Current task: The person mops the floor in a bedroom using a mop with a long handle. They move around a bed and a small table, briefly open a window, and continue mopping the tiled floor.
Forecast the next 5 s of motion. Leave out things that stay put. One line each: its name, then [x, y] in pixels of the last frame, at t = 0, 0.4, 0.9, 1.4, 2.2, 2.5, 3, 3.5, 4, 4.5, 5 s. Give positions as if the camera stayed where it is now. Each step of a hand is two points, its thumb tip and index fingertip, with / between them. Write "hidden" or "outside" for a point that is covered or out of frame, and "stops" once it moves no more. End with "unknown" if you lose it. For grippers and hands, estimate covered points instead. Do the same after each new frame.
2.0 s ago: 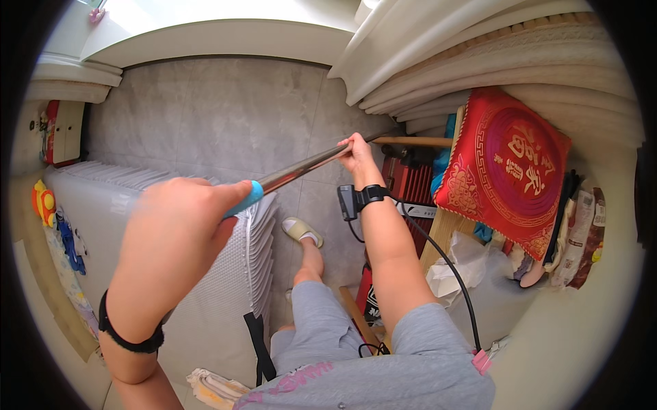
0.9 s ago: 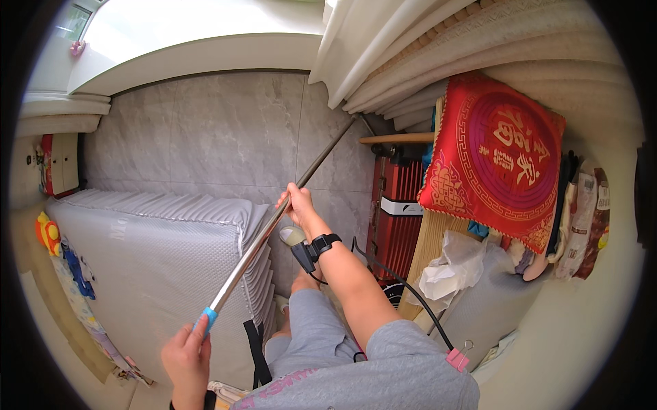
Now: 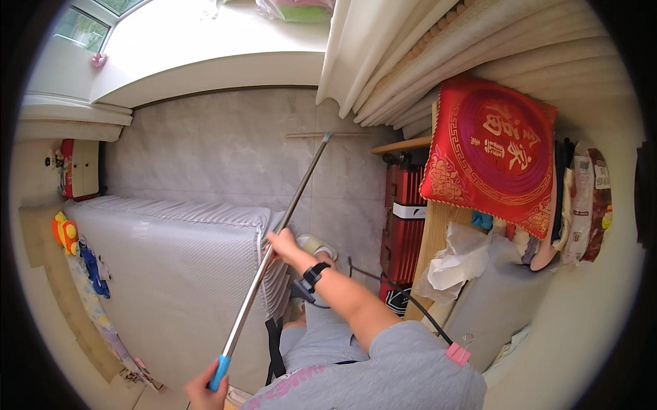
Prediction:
long-handled mop with blue grip: [275, 238] [272, 270] [279, 274] [271, 301] [275, 338] [278, 331] [278, 369] [290, 364] [294, 368] outside outside
left hand: [220, 384]/[212, 375] [220, 397]/[210, 389] [222, 396]/[218, 383] outside/[212, 399] outside [256, 409]/[249, 397] outside outside outside outside outside
right hand: [269, 234]/[270, 241] [265, 262]/[265, 270] [277, 255]/[276, 266] [270, 277]/[269, 286] [273, 312]/[273, 319] [279, 297]/[278, 303] [275, 343]/[274, 347] [285, 333]/[284, 335] [298, 313]/[292, 320] [349, 376]/[349, 370] [315, 403]/[325, 405]

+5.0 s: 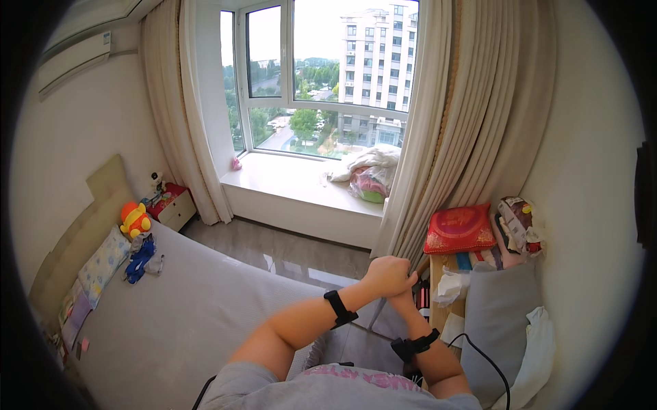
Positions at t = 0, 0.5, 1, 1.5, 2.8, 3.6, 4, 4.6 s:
long-handled mop with blue grip: [382, 305] [377, 303] [382, 310] [382, 319] [444, 258] [444, 216] [453, 210] [435, 205]
white sheer curtain: [421, 138] [421, 138] [421, 138] [421, 138] [421, 138] [421, 138] [421, 138] [390, 64]
left hand: [414, 274]/[400, 274] [406, 271]/[395, 273] [416, 277]/[402, 278] [418, 285]/[404, 286] [342, 287]/[337, 290] [404, 146]/[400, 137] [431, 86]/[425, 72] [355, 55]/[354, 46]
right hand: [380, 284]/[389, 267] [370, 280]/[378, 267] [377, 283]/[385, 273] [380, 288]/[386, 279] [464, 234]/[465, 242] [450, 206]/[452, 210] [454, 203]/[455, 207] [432, 201]/[435, 204]

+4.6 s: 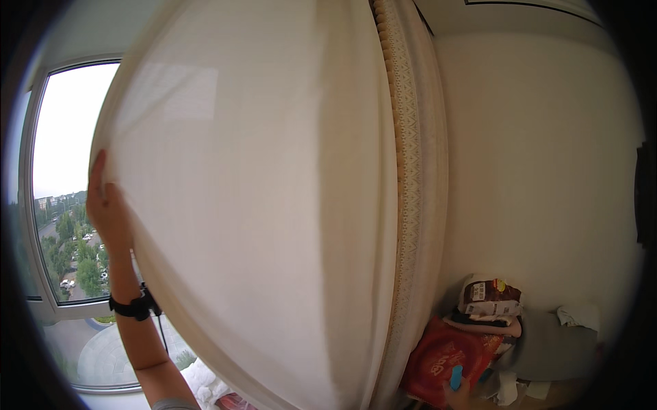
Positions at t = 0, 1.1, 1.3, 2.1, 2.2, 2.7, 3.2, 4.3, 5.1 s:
long-handled mop with blue grip: [455, 383] [444, 381] [448, 379] [442, 377] [440, 376] [420, 377] [431, 385] [432, 387] [436, 393]
white sheer curtain: [257, 205] hidden hidden [335, 177] [288, 183] [346, 186] [351, 202] [340, 207] [288, 221]
left hand: [111, 188]/[107, 153] [173, 208]/[136, 171] [254, 213]/[197, 164] [90, 190]/[81, 171] [61, 191]/[52, 172] [104, 224]/[115, 207] [321, 197]/[302, 184] [264, 229]/[246, 199] [188, 204]/[181, 192]
right hand: [444, 384]/[448, 382] [436, 381]/[443, 375] [439, 381]/[446, 375] [433, 381]/[438, 372] [430, 380]/[436, 372] [413, 381]/[415, 373] [422, 387]/[425, 380] [423, 389]/[428, 387] [426, 394]/[434, 397]

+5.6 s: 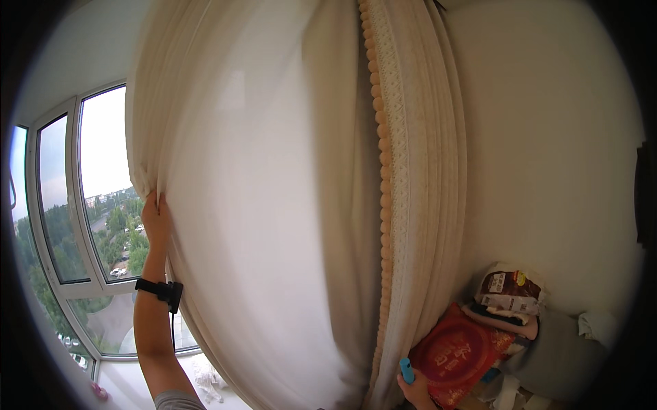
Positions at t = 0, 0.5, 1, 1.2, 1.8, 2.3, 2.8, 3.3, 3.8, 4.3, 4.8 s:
long-handled mop with blue grip: [409, 376] [418, 377] [428, 378] [432, 383] [433, 389] [426, 387] [428, 395] [414, 396] [412, 398] outside outside
white sheer curtain: [262, 205] [296, 201] [347, 194] [384, 178] [386, 184] [392, 182] [374, 201] [344, 342] stops
beige curtain with scalloped trim: [423, 184] [423, 184] [429, 178] [430, 177] [429, 176] [395, 284] stops
left hand: [159, 195]/[158, 190] [231, 198]/[214, 172] [343, 172]/[336, 144] [401, 156]/[400, 140] [385, 208]/[380, 188] [388, 293]/[386, 280] [392, 382]/[391, 379] [422, 399]/[429, 391] [421, 389]/[420, 388] [403, 373]/[399, 385] [431, 393]/[411, 399]
right hand: [400, 377]/[406, 370] [408, 377]/[415, 369] [420, 377]/[425, 372] [425, 382]/[432, 377] [422, 389]/[429, 389] [413, 389]/[422, 387] [419, 394]/[425, 391] [406, 397]/[409, 394] outside/[418, 403] outside outside

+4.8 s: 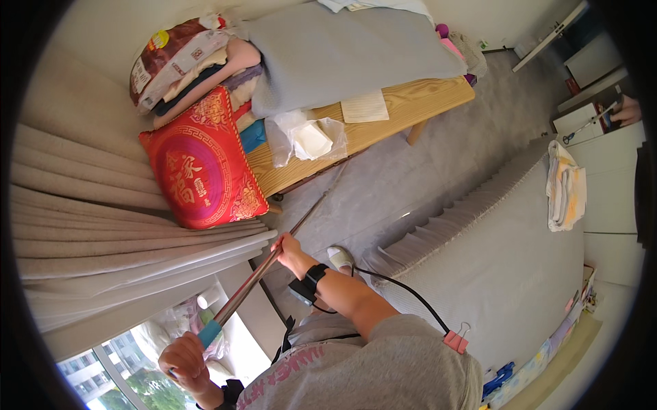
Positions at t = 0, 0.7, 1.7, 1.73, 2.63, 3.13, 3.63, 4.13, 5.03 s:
long-handled mop with blue grip: [269, 260] [331, 223] [371, 205] [370, 208] [329, 235] [284, 229] [313, 188] [402, 189] [507, 207]
left hand: [185, 370]/[194, 372] [313, 339]/[298, 342] [370, 289]/[354, 292] [368, 295]/[350, 298] [320, 387]/[292, 365] [209, 317]/[208, 309] [299, 174]/[281, 205] [518, 146]/[513, 171] [596, 221]/[591, 225]
right hand: [280, 235]/[282, 238] [329, 197]/[327, 202] [366, 188]/[365, 191] [365, 191]/[364, 193] [318, 217]/[318, 220] [288, 217]/[292, 218] [304, 208]/[305, 209] [366, 212]/[367, 213] [467, 213]/[455, 206]

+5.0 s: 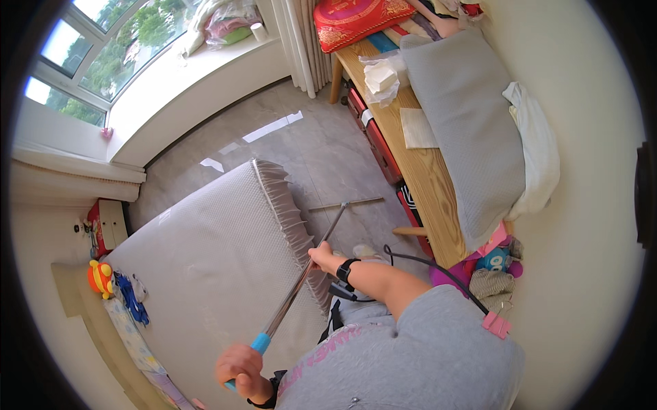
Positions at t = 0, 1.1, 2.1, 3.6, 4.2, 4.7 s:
long-handled mop with blue grip: [306, 271] [307, 242] [339, 270] [341, 264] [344, 145] [314, 56]
left hand: [244, 377]/[247, 377] [328, 362]/[337, 373] [357, 383]/[360, 393] [343, 385]/[345, 388] [268, 311]/[266, 305] [193, 190]/[198, 192]
right hand: [309, 250]/[320, 241] [295, 244]/[304, 228] [324, 261]/[331, 240] [335, 243]/[331, 237] [329, 152]/[336, 158] [302, 43]/[313, 57]

